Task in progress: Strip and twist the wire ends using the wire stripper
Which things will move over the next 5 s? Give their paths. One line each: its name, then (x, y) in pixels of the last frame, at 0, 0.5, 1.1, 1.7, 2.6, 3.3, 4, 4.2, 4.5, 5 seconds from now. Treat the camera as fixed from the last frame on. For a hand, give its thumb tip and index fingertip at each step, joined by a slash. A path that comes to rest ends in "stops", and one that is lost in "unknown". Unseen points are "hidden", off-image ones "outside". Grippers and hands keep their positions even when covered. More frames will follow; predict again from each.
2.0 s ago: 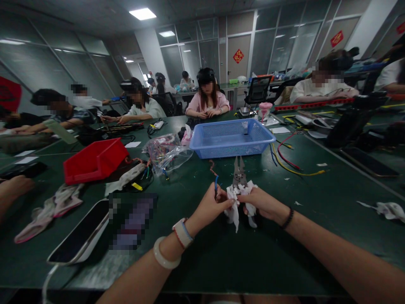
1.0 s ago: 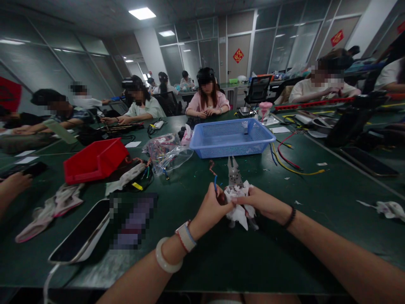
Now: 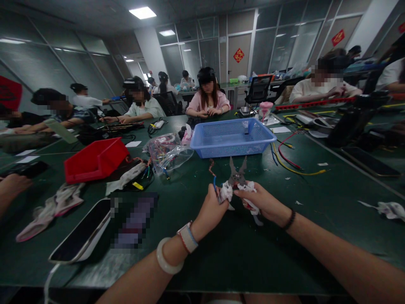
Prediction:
wire stripper with tissue-wrapped handles: (237, 183) (237, 183) (240, 181) (238, 178) (247, 178) (258, 163) (272, 162) (273, 162) (268, 168) (259, 173)
blue wire with bare twisted copper end: (215, 180) (215, 179) (214, 178) (211, 176) (215, 179) (219, 176) (234, 183) (233, 182) (232, 179) (226, 175)
left hand: (226, 199)/(221, 193) (228, 201)/(221, 192) (227, 199)/(221, 192) (226, 192)/(220, 189) (227, 194)/(225, 192) (225, 187)/(228, 186) (227, 186)/(231, 194) (227, 186)/(231, 194) (228, 187)/(232, 193) (220, 180)/(222, 188)
right hand: (234, 192)/(235, 190) (234, 194)/(235, 192) (237, 189)/(238, 186) (238, 186)/(235, 185) (235, 183)/(231, 190) (246, 170)/(248, 175) (259, 171)/(258, 167) (260, 169)/(260, 170) (259, 173)/(258, 171) (266, 180)/(256, 168)

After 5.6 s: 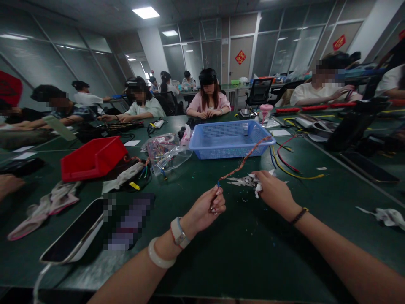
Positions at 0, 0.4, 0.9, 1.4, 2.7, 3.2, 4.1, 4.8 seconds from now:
wire stripper with tissue-wrapped handles: (251, 181) (249, 183) (250, 187) (252, 192) (252, 198) (263, 172) (252, 183) (257, 184)
blue wire with bare twisted copper end: (227, 177) (230, 185) (227, 180) (227, 181) (220, 172) (232, 181) (241, 190) (242, 191)
left hand: (219, 185)/(218, 194) (225, 190)/(224, 200) (228, 193)/(231, 197) (224, 193)/(231, 196) (218, 186)/(222, 188) (225, 192)/(230, 195) (229, 197)/(230, 197) (228, 196)/(234, 196)
right hand: (262, 185)/(253, 176) (260, 188)/(250, 180) (257, 190)/(252, 187) (250, 202)/(263, 210) (253, 215)/(256, 216) (262, 178)/(254, 167) (265, 183)/(252, 165) (268, 183)/(257, 163)

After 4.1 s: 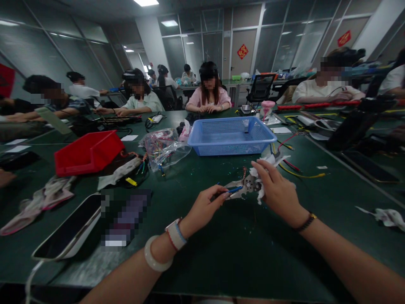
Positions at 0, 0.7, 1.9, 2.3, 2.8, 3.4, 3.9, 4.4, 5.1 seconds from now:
blue wire with bare twisted copper end: (240, 188) (241, 189) (235, 190) (234, 190) (235, 197) (242, 196) (243, 193) (238, 196) (238, 197)
left hand: (228, 195)/(229, 195) (227, 194)/(233, 194) (223, 192)/(224, 186) (225, 192)/(224, 188) (229, 196)/(234, 201) (234, 205)/(240, 208) (239, 210)/(243, 211) (240, 214)/(244, 210) (242, 218)/(245, 216)
right hand: (265, 181)/(252, 163) (268, 181)/(258, 160) (261, 178)/(255, 172) (261, 179)/(257, 177) (262, 178)/(257, 175) (263, 179)/(252, 168) (268, 179)/(252, 166) (260, 184)/(250, 168) (257, 183)/(253, 180)

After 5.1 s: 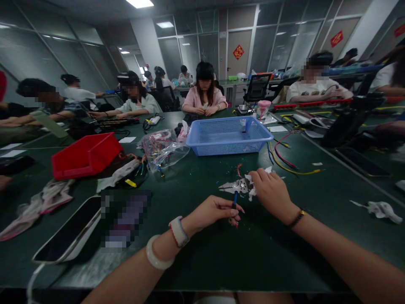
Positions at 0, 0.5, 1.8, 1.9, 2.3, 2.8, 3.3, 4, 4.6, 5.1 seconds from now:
left hand: (240, 214)/(244, 213) (237, 210)/(242, 209) (230, 206)/(235, 213) (231, 206)/(234, 213) (231, 208)/(234, 215) (231, 206)/(239, 208) (230, 205)/(236, 209) (229, 203)/(235, 206) stops
right hand: (255, 180)/(251, 178) (261, 178)/(248, 167) (262, 175)/(251, 169) (263, 175)/(251, 168) (260, 174)/(252, 171) (261, 176)/(253, 170) (263, 175)/(252, 169) (260, 177)/(253, 170) (264, 177)/(253, 165) (264, 176)/(253, 168)

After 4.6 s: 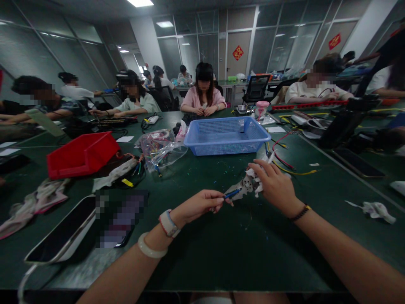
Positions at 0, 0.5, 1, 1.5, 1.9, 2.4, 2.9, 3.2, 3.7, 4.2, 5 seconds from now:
wire stripper with tissue-wrapped handles: (249, 183) (250, 183) (251, 184) (251, 183) (248, 182) (248, 184) (248, 186) (251, 185) (255, 174) (254, 127) (243, 124)
left hand: (226, 201)/(231, 204) (225, 202)/(231, 204) (225, 203)/(231, 206) (225, 203)/(231, 205) (228, 207)/(235, 204) (232, 214)/(238, 209) (233, 213)/(239, 208) (231, 209)/(237, 205) (229, 204)/(234, 202) (230, 209)/(237, 206) (230, 210)/(236, 207)
right hand: (262, 177)/(250, 166) (261, 176)/(250, 168) (260, 175)/(252, 169) (261, 175)/(252, 168) (261, 176)/(251, 166) (258, 175)/(252, 171) (259, 181)/(253, 181) (260, 186)/(253, 186) (266, 174)/(259, 171) (264, 124)/(262, 125) (247, 122)/(233, 121)

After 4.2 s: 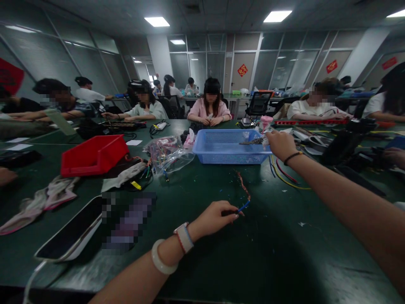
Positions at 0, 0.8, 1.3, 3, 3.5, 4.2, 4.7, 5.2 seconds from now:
wire stripper with tissue-wrapped handles: (261, 140) (250, 137) (256, 143) (272, 203) (268, 203) (263, 203) (259, 209) (258, 205)
blue wire with bare twisted copper end: (247, 203) (248, 205) (236, 191) (240, 192) (240, 193) (240, 194) (240, 195) (241, 189)
left hand: (238, 218)/(244, 216) (238, 219)/(243, 217) (234, 205)/(236, 207) (232, 205)/(235, 200) (232, 207)/(235, 200) (233, 207)/(236, 203) (232, 207)/(237, 205) (233, 200)/(234, 203)
right hand: (270, 138)/(268, 139) (255, 135)/(241, 134) (266, 143)/(260, 133) (277, 211)/(268, 213) unknown

